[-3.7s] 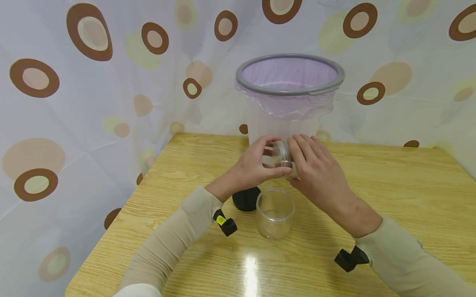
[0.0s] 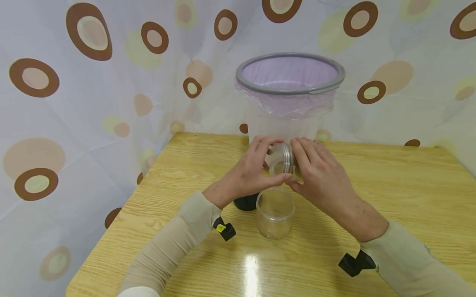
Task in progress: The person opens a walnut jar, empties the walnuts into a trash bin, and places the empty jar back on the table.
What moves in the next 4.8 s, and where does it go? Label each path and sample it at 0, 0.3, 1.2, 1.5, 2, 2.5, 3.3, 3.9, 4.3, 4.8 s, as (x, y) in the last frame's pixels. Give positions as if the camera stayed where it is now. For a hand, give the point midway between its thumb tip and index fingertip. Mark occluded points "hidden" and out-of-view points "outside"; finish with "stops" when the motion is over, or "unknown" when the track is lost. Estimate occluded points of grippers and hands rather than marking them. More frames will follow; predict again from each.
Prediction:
clear plastic walnut jar: (294, 162) (294, 162) (294, 162) (295, 162) (296, 161) (300, 159) (304, 157) (312, 155) (315, 153) (316, 153)
clear plastic lid: (280, 161) (280, 161) (280, 162) (277, 161) (260, 159) (238, 163) (222, 175) (218, 181) stops
left hand: (290, 158) (292, 160) (291, 161) (287, 160) (272, 156) (253, 160) (236, 171) (232, 178) (232, 181) (234, 168)
right hand: (294, 162) (294, 163) (295, 162) (298, 161) (303, 162) (307, 161) (312, 160) (318, 157) (321, 157) (324, 156)

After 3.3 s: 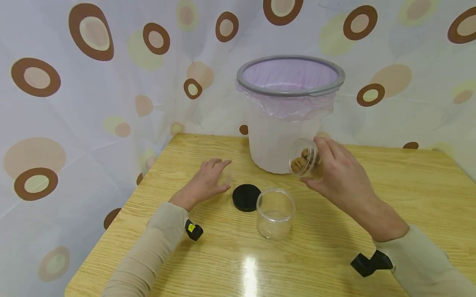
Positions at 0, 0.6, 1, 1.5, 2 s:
clear plastic walnut jar: (305, 158) (313, 156) (316, 155) (317, 154) (321, 147)
clear plastic lid: (222, 176) (219, 182) stops
left hand: (237, 172) (232, 179) (233, 182) (234, 169) (241, 133)
right hand: (312, 161) (318, 159) (321, 158) (324, 157) (328, 151)

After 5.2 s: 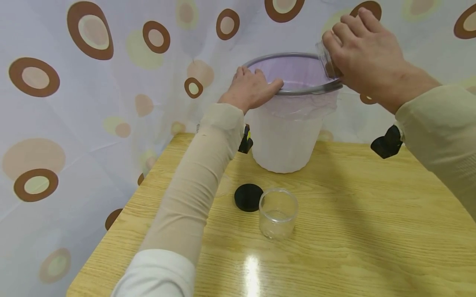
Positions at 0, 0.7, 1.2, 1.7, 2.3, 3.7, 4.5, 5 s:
clear plastic walnut jar: (328, 59) (321, 63) (321, 63) (339, 53) (356, 58) (355, 132) (333, 160) (320, 176)
right hand: (339, 58) (341, 63) (338, 58) (349, 55) (360, 62) (354, 128) (333, 159) (321, 174)

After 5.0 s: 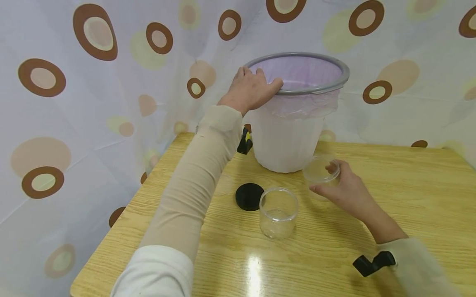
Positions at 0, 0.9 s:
clear plastic walnut jar: (321, 176) (318, 187)

